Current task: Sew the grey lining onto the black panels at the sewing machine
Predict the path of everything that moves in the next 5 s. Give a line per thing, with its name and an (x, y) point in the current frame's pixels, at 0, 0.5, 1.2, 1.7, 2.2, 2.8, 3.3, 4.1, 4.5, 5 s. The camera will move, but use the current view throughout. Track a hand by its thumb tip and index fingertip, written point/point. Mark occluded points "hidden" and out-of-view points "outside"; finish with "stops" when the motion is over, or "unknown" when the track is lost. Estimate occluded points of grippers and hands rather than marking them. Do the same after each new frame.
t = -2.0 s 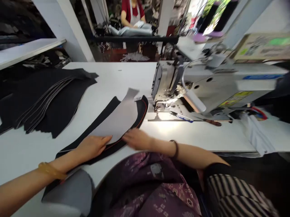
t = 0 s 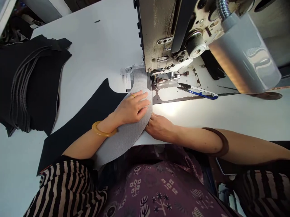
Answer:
grey lining piece: (132, 124) (133, 124) (137, 117) (137, 118) (132, 97) (133, 94) (131, 90) (131, 88) (133, 87) (134, 84)
black panel with orange piping: (88, 115) (89, 115) (90, 114) (93, 109) (100, 104) (101, 101) (102, 99) (109, 129) (108, 131) (111, 131)
left hand: (145, 107)/(149, 104) (146, 106)/(151, 100) (151, 97)/(155, 94) (151, 97)/(154, 94) unknown
right hand: (145, 124)/(141, 121) (147, 122)/(144, 120) (154, 111)/(147, 109) (152, 114)/(150, 114) (150, 117)/(148, 118) (149, 116)/(145, 113) (150, 116)/(143, 111) (150, 115)/(144, 107) (152, 118)/(145, 110) (154, 115)/(144, 108)

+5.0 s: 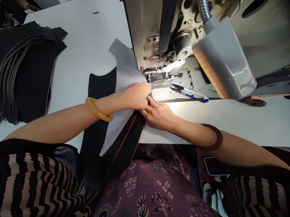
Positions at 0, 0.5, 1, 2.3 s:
grey lining piece: (127, 81) (126, 79) (127, 75) (125, 63)
black panel with orange piping: (101, 128) (105, 130) (111, 127) (113, 101)
right hand: (146, 115)/(137, 107) (145, 117)/(136, 108) (146, 121)/(137, 110) (142, 121)/(139, 117)

